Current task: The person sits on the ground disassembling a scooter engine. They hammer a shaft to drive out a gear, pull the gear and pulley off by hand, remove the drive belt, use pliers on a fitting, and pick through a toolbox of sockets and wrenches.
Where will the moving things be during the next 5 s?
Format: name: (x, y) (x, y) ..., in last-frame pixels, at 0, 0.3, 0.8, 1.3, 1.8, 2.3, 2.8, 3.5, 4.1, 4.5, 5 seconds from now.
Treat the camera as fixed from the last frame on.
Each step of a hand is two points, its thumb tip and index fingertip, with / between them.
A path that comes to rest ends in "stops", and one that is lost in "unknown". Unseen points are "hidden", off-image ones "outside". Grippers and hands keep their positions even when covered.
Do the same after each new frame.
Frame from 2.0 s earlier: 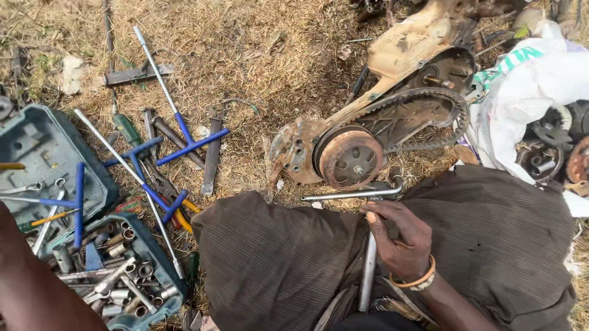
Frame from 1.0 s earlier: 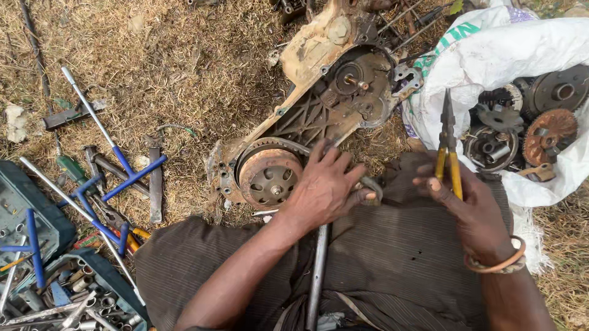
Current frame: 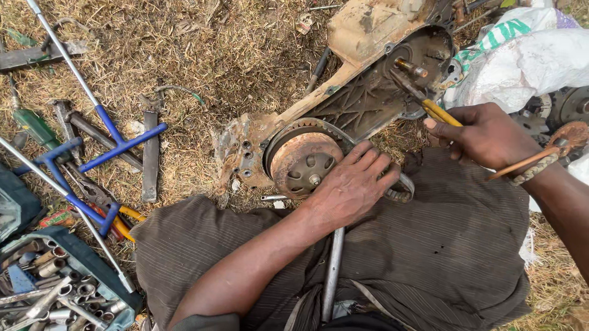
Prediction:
yellow-handled long-nose pliers: (429, 105) (428, 107) (430, 101) (425, 105) (427, 101) (428, 87) (420, 97) (403, 113) (408, 108) (405, 113) (412, 115)
scooter engine casing with rusty pulley: (354, 94) (354, 95) (355, 94) (353, 93) (354, 93) (349, 83) stops
left hand: (377, 190)/(390, 173) (376, 188)/(391, 170) (377, 187)/(393, 169) (378, 185)/(393, 170) (380, 185)/(393, 168) (380, 179)/(395, 162) (370, 182)/(397, 163) (363, 188)/(383, 169) (365, 188)/(385, 167) (367, 193)/(386, 171) (369, 195)/(388, 171)
right hand: (427, 124)/(438, 133) (427, 123)/(437, 133) (430, 118)/(438, 123) (425, 122)/(433, 129) (429, 115)/(441, 126) (418, 95)/(443, 118) (412, 102)/(423, 131) (392, 115)/(390, 143) (397, 114)/(409, 132) (398, 117)/(406, 132) (404, 120)/(417, 137)

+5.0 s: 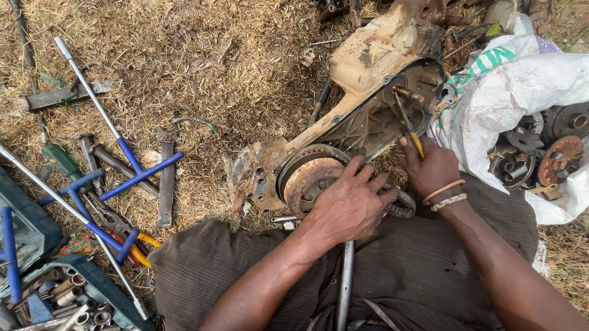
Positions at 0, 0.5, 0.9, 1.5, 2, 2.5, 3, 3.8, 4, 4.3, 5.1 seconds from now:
yellow-handled long-nose pliers: (411, 135) (415, 128) (417, 127) (413, 132) (413, 132) (408, 132) (400, 135) (397, 136) (392, 141) (384, 151) hidden
left hand: (376, 213)/(393, 190) (375, 214)/(393, 189) (381, 215)/(394, 186) (374, 217)/(392, 189) (376, 217)/(391, 190) (379, 214)/(391, 187) (374, 219)/(384, 196) (381, 206)/(391, 189) (376, 211)/(393, 189) (374, 210)/(393, 182) (378, 218)/(401, 178)
right hand: (404, 140)/(418, 156) (415, 139)/(438, 147) (407, 133)/(431, 141) (408, 139)/(427, 140) (409, 137)/(423, 140) (406, 135)/(421, 137) (395, 135)/(395, 153) (388, 179)/(382, 144) (391, 184)/(387, 136) (403, 169)/(375, 142) (419, 115)/(403, 123)

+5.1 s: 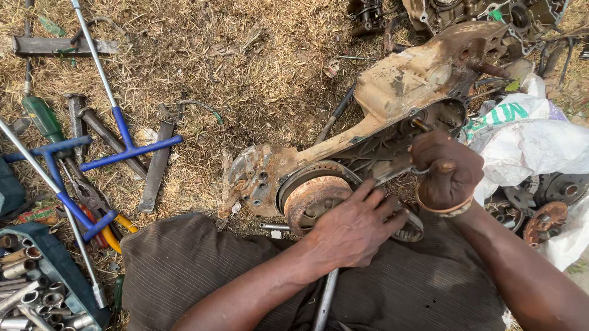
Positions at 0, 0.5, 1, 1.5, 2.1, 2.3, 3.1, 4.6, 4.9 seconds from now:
yellow-handled long-nose pliers: hidden hidden hidden (439, 154) (437, 171) (429, 163) (424, 156) (374, 136) (381, 133)
black toothed drive belt: (364, 191) (370, 191) (368, 190) (365, 188) (361, 189) (362, 190) (363, 191) (397, 205) (397, 205)
scooter engine casing with rusty pulley: (366, 131) (366, 128) (369, 126) (370, 128) (367, 127) (367, 129) (367, 131) (374, 141) (378, 129)
left hand: (369, 246)/(400, 212) (375, 249)/(403, 211) (375, 241)/(397, 214) (374, 235)/(397, 215) (372, 235)/(400, 212) (370, 238)/(399, 211) (370, 243)/(399, 215) (368, 169)/(344, 151) (390, 161)/(362, 155)
right hand: (441, 158)/(417, 160) (398, 105)/(413, 128) (382, 98)/(411, 113) (448, 169)/(453, 154) (460, 176)/(439, 173) (446, 178)/(427, 170) (443, 164)/(424, 160) (377, 123)/(368, 133) (380, 130)/(361, 138)

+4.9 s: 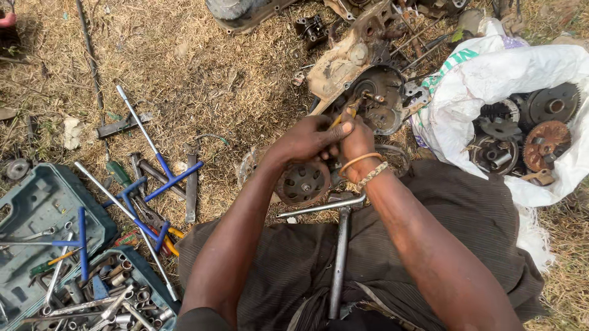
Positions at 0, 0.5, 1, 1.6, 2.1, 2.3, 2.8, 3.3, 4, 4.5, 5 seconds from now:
yellow-handled long-nose pliers: (346, 112) (343, 110) (334, 114) (330, 120) (338, 114) (333, 118) (337, 115) (335, 116) (343, 120) (341, 121) (346, 122)
black toothed drive belt: (364, 161) (364, 161) (359, 163) (355, 166) (354, 170) (350, 170) (346, 175) (345, 172) (339, 174) (337, 174) (333, 175)
left hand: (348, 129)/(339, 135) (335, 127)/(325, 130) (303, 121)/(299, 128) (322, 135)/(300, 118) (323, 129)/(313, 95) (317, 131)/(297, 101) (326, 126)/(322, 131) (319, 127)/(314, 130) (345, 134)/(337, 133) (334, 135)/(332, 135) (345, 137)/(340, 137)
right hand: (349, 111)/(338, 122) (346, 112)/(329, 119) (332, 171)/(337, 146) (328, 180)/(334, 151) (330, 181)/(335, 151) (328, 181)/(336, 152) (332, 188)/(335, 161) (332, 191)/(336, 158) (329, 195)/(328, 171) (330, 209)/(335, 182) (330, 219)/(341, 185)

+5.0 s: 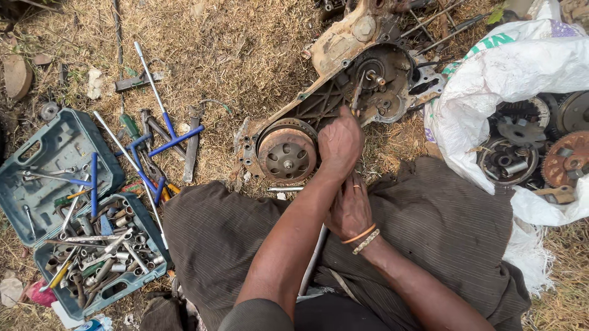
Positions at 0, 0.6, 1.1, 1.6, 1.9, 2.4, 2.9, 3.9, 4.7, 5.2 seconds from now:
yellow-handled long-nose pliers: (354, 104) (345, 101) (338, 99) (345, 99) (349, 95) (361, 97) (388, 100) (426, 178) (113, 117) (113, 117)
black toothed drive belt: (328, 158) (325, 157) (332, 154) (330, 149) (333, 149) (332, 152) (339, 144) (344, 119) stops
scooter engine casing with rusty pulley: (331, 85) (331, 85) (331, 85) (331, 85) (331, 85) (331, 85) (331, 85) (329, 95) (301, 100) (280, 108)
left hand: (350, 120)/(346, 119) (342, 110)/(343, 105) (321, 102)/(316, 102) (328, 112)/(337, 91) (332, 107)/(335, 93) (350, 119)/(349, 102) (379, 121)/(372, 110) (319, 176)/(302, 138) (259, 152)/(246, 125) (225, 140)/(215, 126)
right hand: (321, 202)/(337, 169) (328, 188)/(339, 180) (327, 190)/(338, 179) (327, 188)/(339, 179) (334, 180)/(344, 174) (341, 175)/(349, 162) (360, 174)/(370, 156) (433, 164)/(422, 145) (298, 175)/(316, 132) (302, 175)/(316, 122)

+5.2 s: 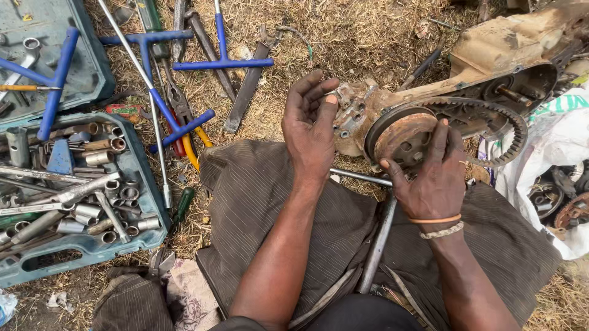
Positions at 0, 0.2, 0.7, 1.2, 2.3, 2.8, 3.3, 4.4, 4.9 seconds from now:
scooter engine casing with rusty pulley: (446, 92) (446, 95) (441, 93) (450, 96) (454, 100) (452, 97) (450, 94) (369, 122) (369, 122)
left hand: (332, 98)/(320, 73) (339, 104)/(330, 79) (360, 107)/(353, 85) (388, 171)/(389, 116) (396, 145)/(394, 116) (398, 142)/(398, 116) (394, 142)/(385, 122) (122, 206)/(117, 206) (184, 137)/(175, 130)
right hand: (387, 166)/(450, 119) (386, 167)/(444, 118) (393, 164)/(439, 148) (394, 171)/(434, 140) (401, 158)/(411, 150) (402, 186)/(405, 185) (397, 157)/(412, 148) (405, 190)/(404, 183) (383, 207)/(384, 203)

